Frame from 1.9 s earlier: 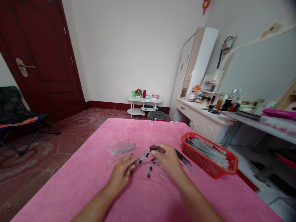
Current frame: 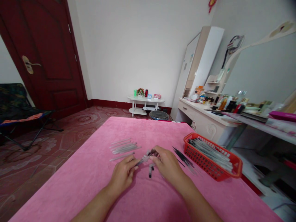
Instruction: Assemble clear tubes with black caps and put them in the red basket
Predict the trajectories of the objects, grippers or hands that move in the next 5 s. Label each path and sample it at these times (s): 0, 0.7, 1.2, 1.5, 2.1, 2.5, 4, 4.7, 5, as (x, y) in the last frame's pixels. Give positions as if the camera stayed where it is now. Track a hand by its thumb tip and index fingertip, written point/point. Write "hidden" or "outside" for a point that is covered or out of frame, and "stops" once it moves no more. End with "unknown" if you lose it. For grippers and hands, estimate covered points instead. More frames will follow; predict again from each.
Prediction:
clear pen tube: (140, 162) (139, 162) (140, 163) (139, 164) (138, 164) (135, 155) (124, 156) (128, 159) (126, 161)
clear pen cap with black end: hidden hidden hidden hidden hidden hidden (146, 157) (142, 160) (141, 161)
left hand: (138, 166)/(142, 166) (138, 166)/(143, 165) (139, 167)/(143, 166) (138, 168)/(143, 166) (138, 166)/(143, 164) (135, 161)/(139, 158) (132, 155)/(128, 156) (135, 158)/(130, 160) (136, 160)/(129, 163)
right hand: (152, 156)/(151, 158) (152, 156)/(152, 160) (153, 155)/(154, 160) (153, 158)/(153, 160) (151, 155)/(154, 162) (152, 154)/(154, 163) (148, 155)/(150, 155) (145, 161)/(144, 161) (145, 162)/(146, 163)

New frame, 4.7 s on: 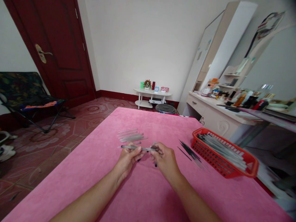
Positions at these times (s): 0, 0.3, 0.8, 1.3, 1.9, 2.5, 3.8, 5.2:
clear pen tube: (135, 148) (134, 149) (140, 149) (202, 128) hidden hidden hidden hidden
clear pen tube: (130, 145) (130, 145) (130, 145) (130, 145) (137, 144) (139, 146) (146, 154) (144, 151)
black ink refill: hidden hidden hidden (186, 154) (186, 154) (183, 153) (158, 153) hidden
left hand: (142, 148)/(137, 149) (143, 149)/(137, 151) (149, 153)/(145, 153) (137, 146)/(138, 145) (133, 147)/(137, 143) (135, 147)/(142, 144) (143, 155)/(151, 153) (141, 151)/(147, 150)
right hand: (152, 151)/(151, 151) (152, 152)/(153, 153) (152, 155)/(150, 154) (211, 134)/(211, 132) (202, 135)/(202, 134) (187, 153)/(185, 153) (161, 152)/(157, 153) (156, 150)/(153, 148)

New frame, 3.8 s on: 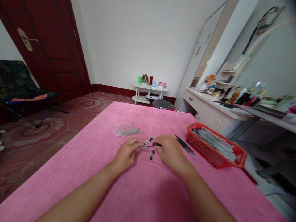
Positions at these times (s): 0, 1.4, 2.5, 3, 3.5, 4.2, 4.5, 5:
right hand: (156, 145)/(152, 146) (151, 143)/(148, 142) (149, 143)/(149, 147) (149, 145)/(149, 150) (149, 145)/(149, 148) (149, 145)/(149, 149) (149, 146)/(149, 148) (150, 145)/(151, 153)

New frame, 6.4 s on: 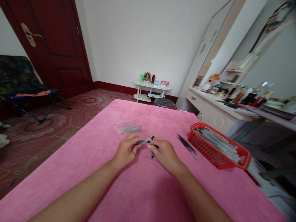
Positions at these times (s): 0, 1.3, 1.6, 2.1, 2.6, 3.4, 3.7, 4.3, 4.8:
right hand: (149, 146)/(151, 151) (147, 151)/(145, 152) stops

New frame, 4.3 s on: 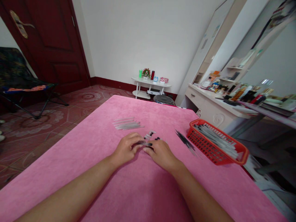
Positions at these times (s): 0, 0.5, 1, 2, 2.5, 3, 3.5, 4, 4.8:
clear pen tube: (141, 143) (141, 143) (141, 143) (141, 143) (141, 143) (140, 143) (139, 140) (139, 140) (130, 132)
clear pen cap with black end: hidden hidden hidden hidden hidden hidden (151, 151) (151, 149) (147, 141)
left hand: (142, 144)/(146, 143) (142, 144)/(146, 143) (142, 144)/(147, 143) (142, 145)/(147, 143) (142, 145)/(147, 143) (142, 144)/(146, 142) (142, 141)/(144, 140) (142, 142)/(144, 141) (134, 129)/(129, 128)
right hand: (145, 148)/(143, 149) (144, 148)/(143, 148) (145, 148)/(143, 148) (145, 149)/(143, 149) (145, 149)/(142, 149) (145, 149)/(143, 149) (163, 136)/(163, 137) (150, 151)/(151, 147) (150, 144)/(146, 143)

